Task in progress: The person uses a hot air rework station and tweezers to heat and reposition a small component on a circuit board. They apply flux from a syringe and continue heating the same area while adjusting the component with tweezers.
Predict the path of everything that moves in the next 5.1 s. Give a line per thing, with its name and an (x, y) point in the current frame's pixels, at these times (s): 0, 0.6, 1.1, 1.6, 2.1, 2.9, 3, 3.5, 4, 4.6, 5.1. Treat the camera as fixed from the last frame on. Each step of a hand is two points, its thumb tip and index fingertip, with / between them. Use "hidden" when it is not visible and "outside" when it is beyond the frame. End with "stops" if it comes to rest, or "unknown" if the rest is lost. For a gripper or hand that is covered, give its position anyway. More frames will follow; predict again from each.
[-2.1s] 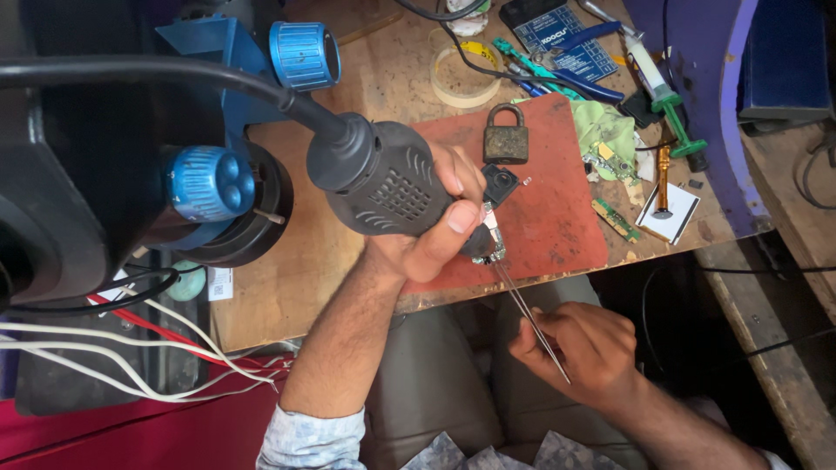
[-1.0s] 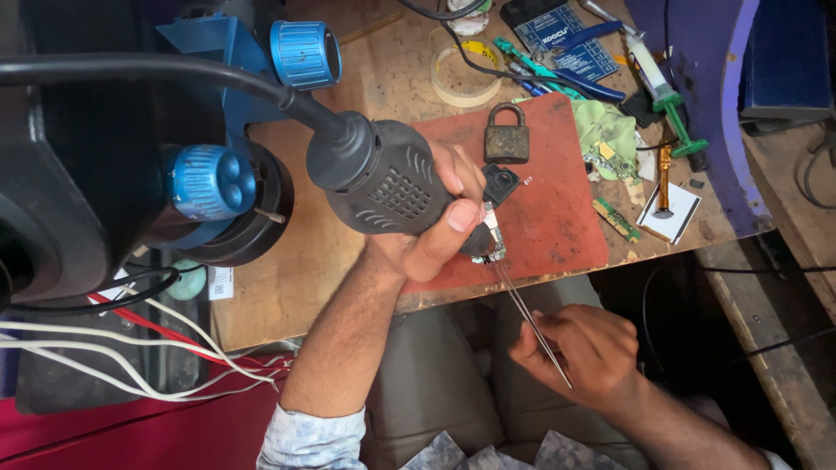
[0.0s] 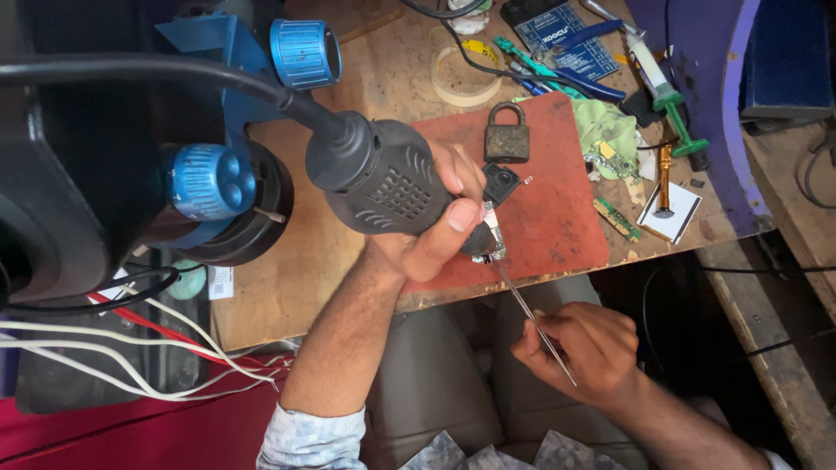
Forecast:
long metal tweezers: (537, 326) (536, 324) (535, 325) (544, 328) (586, 280) (577, 284) (577, 284) (577, 284) (581, 284) (592, 218) (582, 215)
right hand: (527, 319)/(550, 325) (525, 319)/(548, 325) (524, 320)/(547, 326) (537, 324)/(559, 328) (576, 278)/(593, 268) (570, 279)/(572, 269) (568, 279)/(571, 268) (569, 282)/(571, 269) (576, 279)/(578, 265) (583, 231)/(589, 206) (573, 229)/(596, 195)

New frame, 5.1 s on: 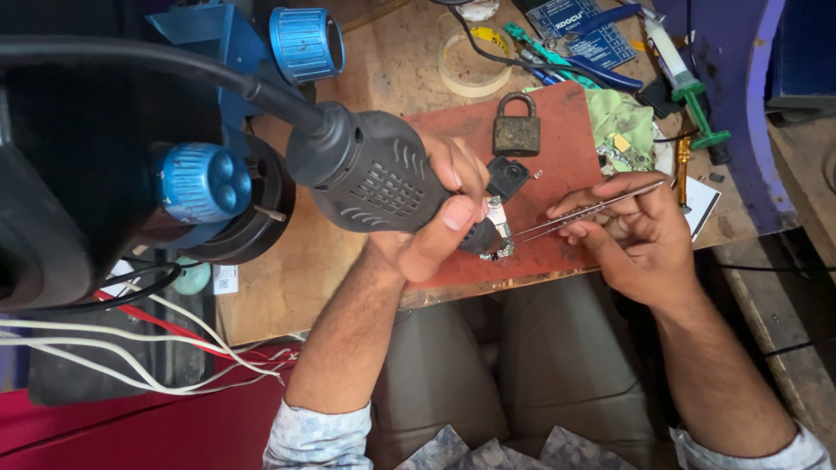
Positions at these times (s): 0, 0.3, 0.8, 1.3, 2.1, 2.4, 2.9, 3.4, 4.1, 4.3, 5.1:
long metal tweezers: (589, 210) (585, 214) (587, 219) (591, 217) (597, 223) (597, 222) (594, 224) (595, 223) (596, 226) (602, 225) (596, 231)
right hand: (580, 225)/(604, 190) (576, 229)/(601, 197) (575, 233)/(605, 203) (579, 229)/(612, 200) (581, 235)/(617, 207) (586, 233)/(620, 206) (581, 238)/(614, 210) (581, 238)/(613, 209) (581, 240)/(616, 212) (585, 237)/(623, 212) (580, 246)/(615, 218)

